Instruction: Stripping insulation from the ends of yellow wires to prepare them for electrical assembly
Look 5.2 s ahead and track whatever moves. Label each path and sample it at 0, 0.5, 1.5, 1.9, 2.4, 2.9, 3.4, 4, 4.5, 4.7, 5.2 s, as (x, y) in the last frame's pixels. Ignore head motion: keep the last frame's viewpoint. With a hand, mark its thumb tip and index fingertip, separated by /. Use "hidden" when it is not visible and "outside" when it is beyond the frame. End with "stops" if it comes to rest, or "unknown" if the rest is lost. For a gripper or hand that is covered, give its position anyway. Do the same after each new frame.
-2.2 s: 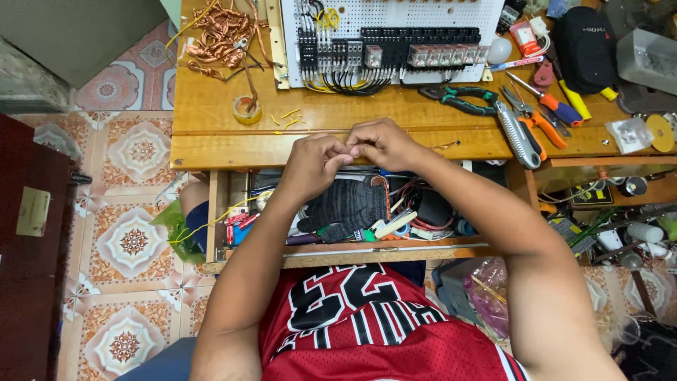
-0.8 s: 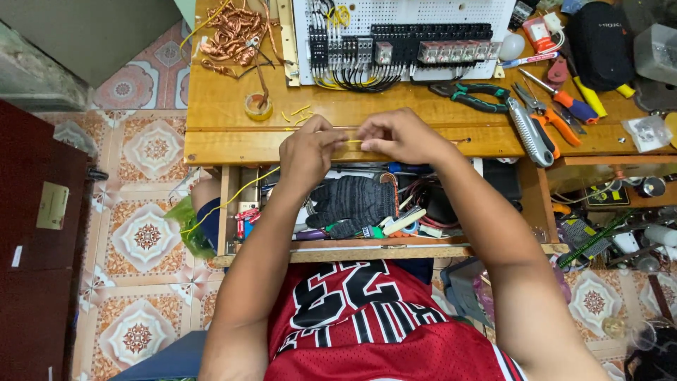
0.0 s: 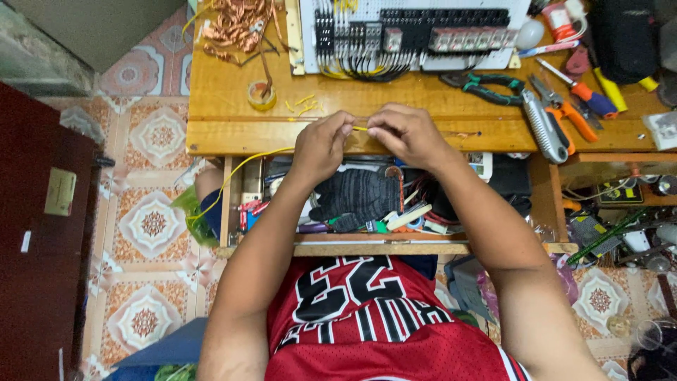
long yellow wire: (271, 152) (271, 156) (265, 151) (268, 150) (268, 151) (268, 153) (280, 169) (278, 177) (279, 178) (273, 180) (264, 189)
left hand: (346, 128)/(353, 130) (358, 134)/(358, 138) (354, 139)/(350, 135) (353, 134)/(350, 133) (343, 130)/(337, 134) (352, 135)/(350, 133) (365, 143)/(369, 139) (363, 138)/(362, 136) (362, 125)/(363, 125) (368, 134)/(364, 130) (356, 146)/(359, 135)
right hand: (373, 131)/(370, 130) (368, 138)/(370, 137) (370, 142)/(373, 136) (367, 136)/(368, 133) (328, 118)/(329, 115) (341, 109)/(335, 104) (376, 141)/(378, 136) (376, 146)/(375, 143) (374, 144)/(375, 142) (373, 142)/(374, 140) (369, 143)/(377, 135)

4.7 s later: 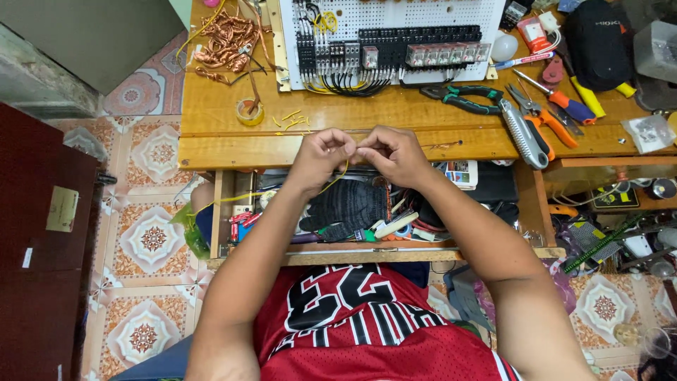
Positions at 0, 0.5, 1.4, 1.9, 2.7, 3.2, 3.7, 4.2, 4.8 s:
long yellow wire: (264, 193) (257, 202) (256, 204) (264, 203) (253, 194) (244, 199) (256, 191) (266, 179) (265, 183)
left hand: (356, 146)/(353, 142) (346, 158)/(349, 147) (347, 149)/(348, 149) (337, 141)/(341, 144) (289, 130)/(298, 131) (326, 163)/(328, 160) (326, 151)/(328, 153) (345, 153)/(343, 151) (340, 154)/(338, 152)
right hand: (361, 153)/(362, 152) (357, 154)/(364, 146) (351, 159)/(352, 156) (345, 151)/(344, 151) (306, 142)/(309, 143) (323, 116)/(311, 102) (364, 160)/(361, 158) (356, 156)/(358, 157) (348, 154)/(346, 151)

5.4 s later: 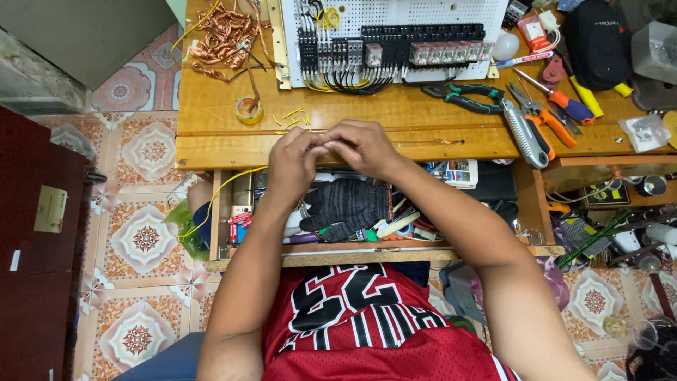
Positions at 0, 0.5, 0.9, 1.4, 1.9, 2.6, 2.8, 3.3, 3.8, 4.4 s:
long yellow wire: (258, 169) (245, 174) (246, 172) (260, 169) (264, 182) (261, 192) (261, 195) (258, 197) (261, 189) (258, 194)
left hand: (326, 148)/(322, 147) (308, 140)/(306, 142) (307, 134)/(306, 139) (337, 149)/(336, 148) (338, 139)/(339, 138) (344, 154)/(341, 148) (346, 160)/(342, 155) (344, 154)/(341, 153) (351, 153)/(349, 146) (349, 156)/(352, 142)
right hand: (329, 143)/(326, 145) (309, 124)/(313, 117) (344, 140)/(342, 142) (350, 149)/(348, 147) (352, 146)/(349, 143) (355, 149)/(351, 143) (354, 151)/(351, 146) (351, 144)/(349, 140) (356, 148)/(352, 136) (358, 151)/(354, 140)

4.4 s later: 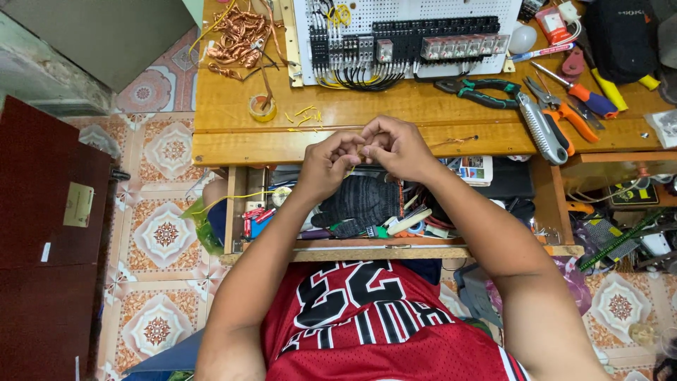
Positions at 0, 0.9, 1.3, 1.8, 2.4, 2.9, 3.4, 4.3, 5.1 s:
long yellow wire: (269, 193) (278, 186) (277, 184) (275, 187) (267, 183) (259, 182) (264, 181) (273, 187) (268, 192)
left hand: (358, 154)/(361, 141) (359, 154)/(354, 128) (352, 149)/(347, 122) (349, 153)/(356, 131) (343, 158)/(351, 139) (338, 158)/(344, 140) (339, 149)/(341, 141) (346, 159)/(352, 144) (331, 141)/(324, 126)
right hand: (368, 149)/(363, 139) (366, 135)/(364, 139) (362, 138)/(360, 141) (361, 140)/(358, 148) (357, 149)/(357, 155) (355, 152)/(357, 158) (352, 161)/(353, 159) (355, 154)/(354, 151) (344, 147)/(339, 145)

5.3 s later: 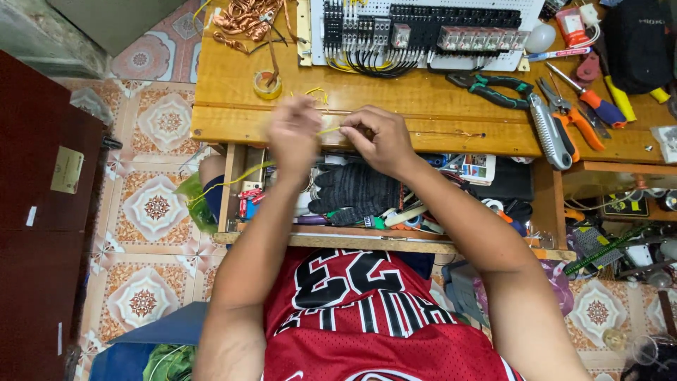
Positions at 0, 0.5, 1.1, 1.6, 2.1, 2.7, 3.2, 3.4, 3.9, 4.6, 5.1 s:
long yellow wire: (264, 164) (244, 172) (266, 155) (268, 150) (262, 148) (257, 148) (258, 148) (258, 148) (257, 149) (260, 150) (256, 155)
left hand: (314, 109)/(311, 101) (316, 113)/(304, 106) (342, 135)/(340, 134) (340, 134)/(340, 132) (333, 141)/(332, 137) (328, 130)/(323, 122) (327, 127)/(325, 125) (325, 127)/(326, 127) (322, 126)/(324, 128) (325, 130)/(323, 130) (311, 121)/(303, 131)
right hand: (346, 129)/(343, 127) (344, 134)/(342, 130) (360, 132)/(354, 126) (351, 134)/(350, 132) (338, 136)/(339, 137) (329, 120)/(334, 121) (341, 130)/(341, 124) (347, 129)/(345, 127) (346, 132)/(344, 128) (333, 125)/(333, 126) (303, 118)/(308, 120)

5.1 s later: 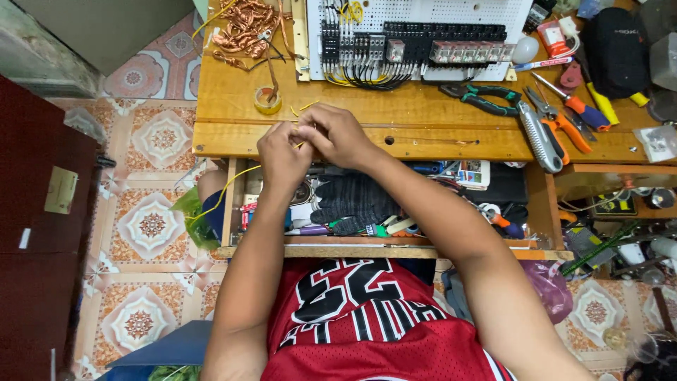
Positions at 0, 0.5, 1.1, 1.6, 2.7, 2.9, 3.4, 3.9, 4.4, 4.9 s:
long yellow wire: (252, 168) (250, 163) (262, 162) (260, 174) (258, 172) (265, 174) (265, 169) (252, 167) (253, 163) (248, 164)
left hand: (305, 134)/(298, 144) (324, 132)/(308, 136) (334, 149)/(335, 150) (332, 145)/(328, 146) (329, 145)/(334, 143) (338, 148)/(337, 143) (331, 136)/(329, 136) (317, 130)/(314, 127) (319, 122)/(307, 113) (320, 133)/(321, 135)
right hand: (299, 131)/(303, 132) (330, 118)/(324, 117) (342, 146)/(342, 144) (346, 147)/(347, 145) (346, 144)/(346, 144) (344, 145)/(344, 145) (338, 142)/(336, 140) (334, 139)/(328, 137) (334, 135)/(331, 130) (336, 140)/(333, 136)

